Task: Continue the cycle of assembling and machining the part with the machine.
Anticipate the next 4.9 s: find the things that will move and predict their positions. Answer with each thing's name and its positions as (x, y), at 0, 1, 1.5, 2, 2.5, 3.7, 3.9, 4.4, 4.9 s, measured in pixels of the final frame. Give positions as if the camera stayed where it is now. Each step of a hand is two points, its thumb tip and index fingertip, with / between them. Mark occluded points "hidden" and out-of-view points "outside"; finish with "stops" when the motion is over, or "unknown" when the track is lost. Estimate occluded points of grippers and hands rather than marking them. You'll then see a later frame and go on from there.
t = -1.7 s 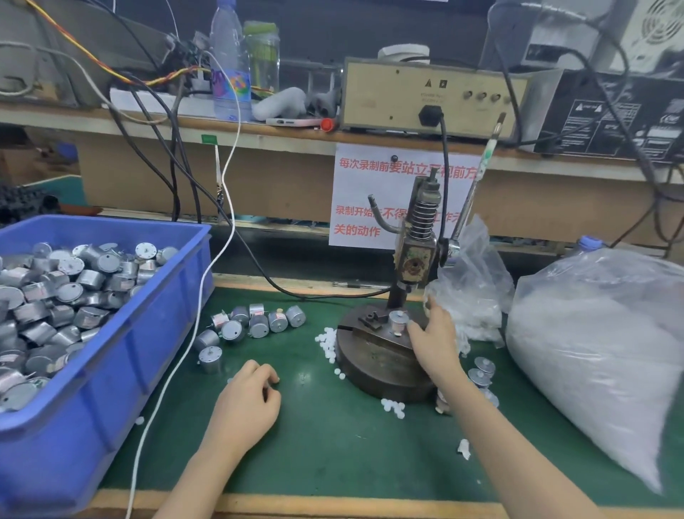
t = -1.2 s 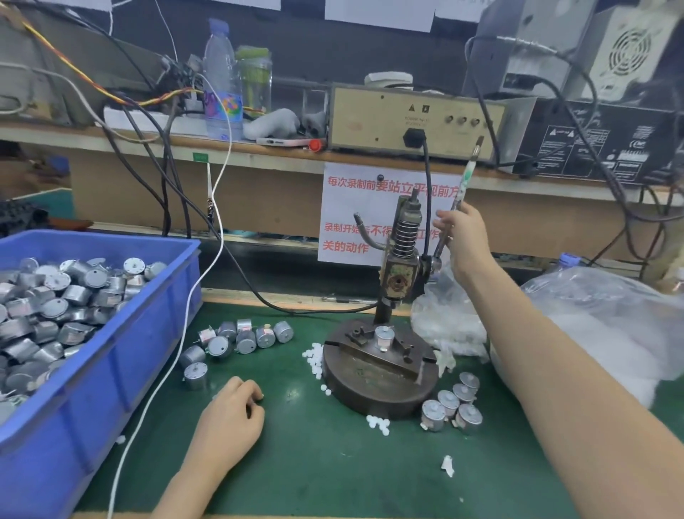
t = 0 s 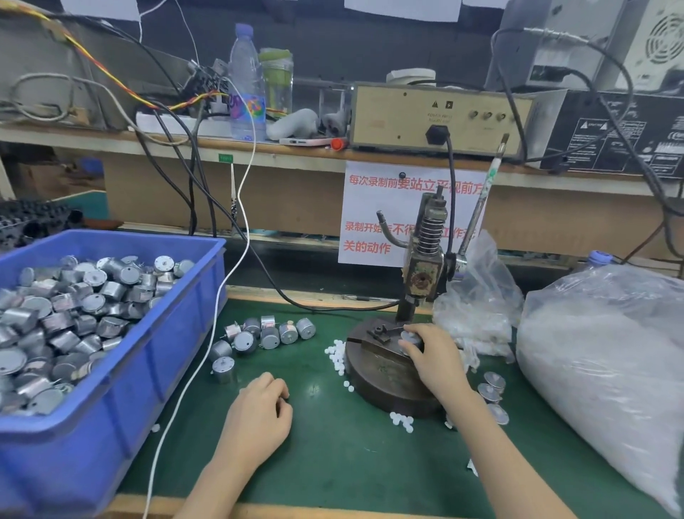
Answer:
small silver motor: (409, 339) (435, 419) stops
small silver motor: (289, 333) (289, 333) (289, 333) (289, 333) (285, 333) (294, 386) (294, 388) (291, 393) (295, 394)
left hand: (282, 393)/(287, 392) (354, 379)/(351, 362) (350, 382)/(346, 381) (294, 428)/(288, 420) (297, 420)/(287, 416) (258, 395)/(261, 382) (253, 386)/(256, 373) (240, 394)/(255, 367) (249, 383)/(256, 371)
right hand: (402, 336)/(406, 322) (365, 383)/(358, 363) (365, 399)/(353, 392) (356, 393)/(341, 387) (291, 328)/(288, 309) (289, 377)/(286, 353) (290, 377)/(285, 356) (284, 382)/(280, 356) (275, 394)/(274, 357)

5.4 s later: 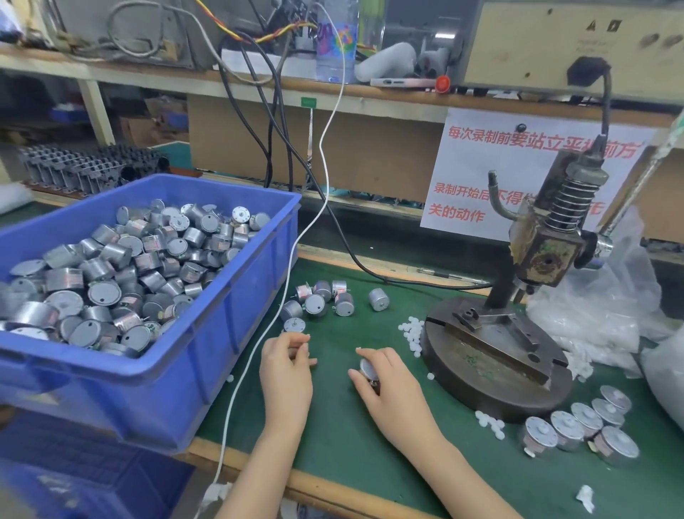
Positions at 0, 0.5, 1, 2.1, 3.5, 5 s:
small silver motor: (370, 371) (375, 361) (385, 354) (505, 322) (507, 326) (515, 445)
small silver motor: (294, 326) (294, 326) (294, 326) (293, 325) (329, 352) (331, 352)
left hand: (297, 341)/(308, 334) (291, 350)/(302, 338) (304, 355)/(313, 346) (307, 352)/(297, 318) (326, 363)/(328, 335) (339, 355)/(332, 331)
right hand: (350, 365)/(352, 342) (361, 373)/(360, 351) (366, 360)/(383, 343) (491, 323)/(507, 316) (592, 319)/(592, 294) (499, 471)/(500, 439)

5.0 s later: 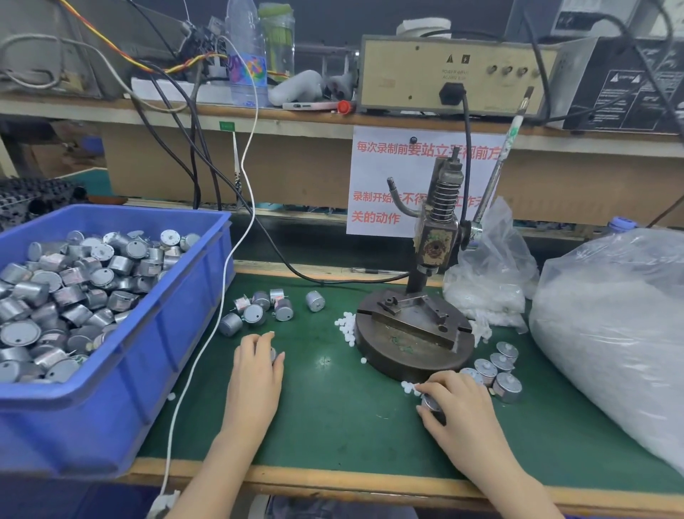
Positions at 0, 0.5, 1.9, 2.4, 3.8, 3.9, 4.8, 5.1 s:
small silver motor: (271, 355) hidden (277, 356) (298, 359) (344, 363) (342, 363) hidden hidden
left hand: (279, 356)/(272, 336) (279, 357)/(271, 340) (289, 350)/(282, 336) (305, 353)/(295, 325) (291, 346)/(301, 347) (293, 346)/(301, 347) (296, 349)/(303, 352) (298, 348)/(305, 351)
right hand: (424, 428)/(420, 401) (409, 416)/(409, 402) (330, 400)/(333, 390) (342, 378)/(334, 363) (338, 353)/(337, 327) (339, 353)/(336, 328) (323, 368)/(323, 332) (325, 370)/(326, 335)

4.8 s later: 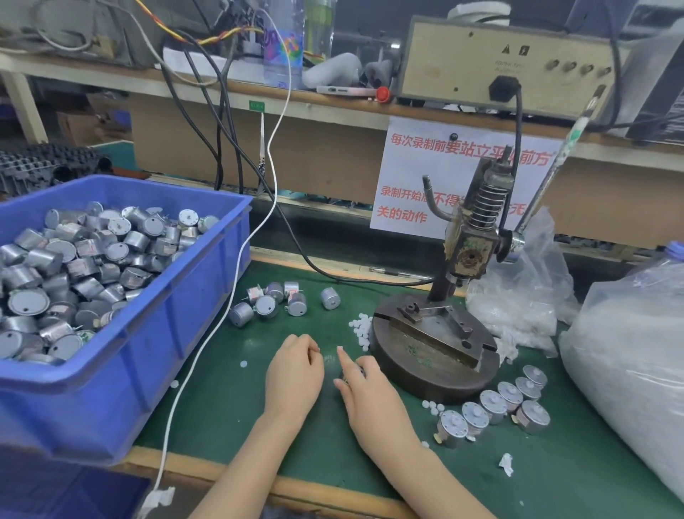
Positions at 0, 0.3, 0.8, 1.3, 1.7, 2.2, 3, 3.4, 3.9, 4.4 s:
press lever handle: (560, 158) (560, 158) (560, 158) (560, 158) (560, 158) (560, 158) (595, 216) (557, 164) stops
small silver motor: hidden hidden (369, 393) (398, 351) (440, 321) (445, 317) (446, 318) (446, 318) (440, 328) (429, 408)
tiny white plastic gear: hidden hidden (358, 385) (385, 342) hidden hidden hidden hidden hidden hidden
right hand: (334, 371)/(337, 333) (335, 375)/(340, 337) (353, 389)/(362, 371) (383, 352)/(385, 320) (428, 320)/(438, 303) (444, 306)/(475, 279) (555, 218)/(575, 212) (480, 296)/(495, 279) (426, 320)/(443, 314) (408, 415)/(418, 390)

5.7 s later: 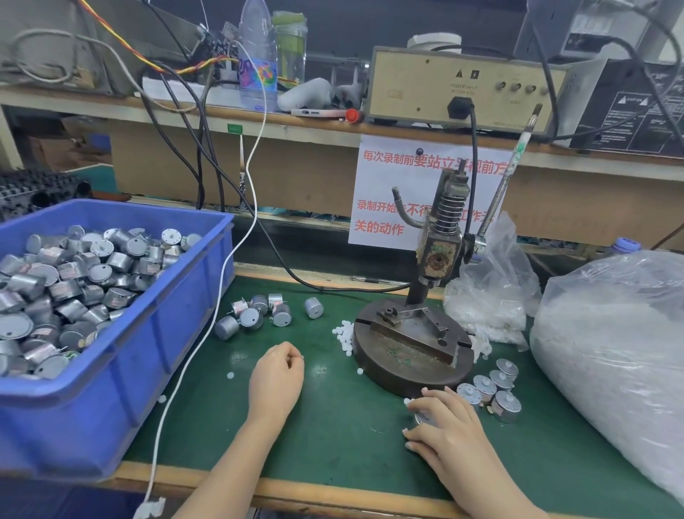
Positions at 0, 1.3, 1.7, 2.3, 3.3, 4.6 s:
small silver motor: (424, 418) hidden hidden (453, 436) stops
small silver motor: (313, 307) (313, 307) (311, 307) (317, 348) (308, 365) hidden
left hand: (289, 357)/(299, 362) (282, 369)/(294, 367) (306, 367)/(309, 364) (288, 361)/(297, 367) stops
right hand: (406, 468)/(410, 451) (307, 308)/(304, 310) (306, 309)/(310, 299) (298, 342)/(305, 339) (303, 349)/(303, 326) (286, 361)/(285, 332)

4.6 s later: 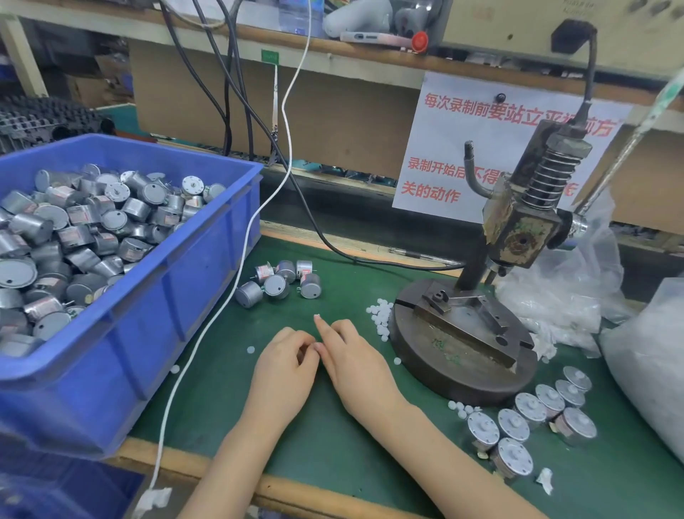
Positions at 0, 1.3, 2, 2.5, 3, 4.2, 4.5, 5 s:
small silver motor: hidden (309, 340) (326, 347) (464, 315) (473, 306) (473, 307) (467, 306) (446, 418)
tiny white plastic gear: hidden (311, 332) (327, 339) hidden hidden hidden hidden hidden
left hand: (311, 340)/(318, 348) (320, 346)/(314, 312) (304, 343)/(315, 310) (300, 341)/(315, 343) (298, 344)/(314, 349) (297, 345)/(314, 348) (301, 346)/(316, 352) (319, 352)/(331, 364)
right hand: (314, 341)/(314, 307) (317, 354)/(313, 309) (310, 350)/(320, 319) (450, 312)/(465, 296) (458, 294)/(484, 276) (514, 303)/(522, 279) (456, 303)/(462, 290) (426, 412)/(425, 390)

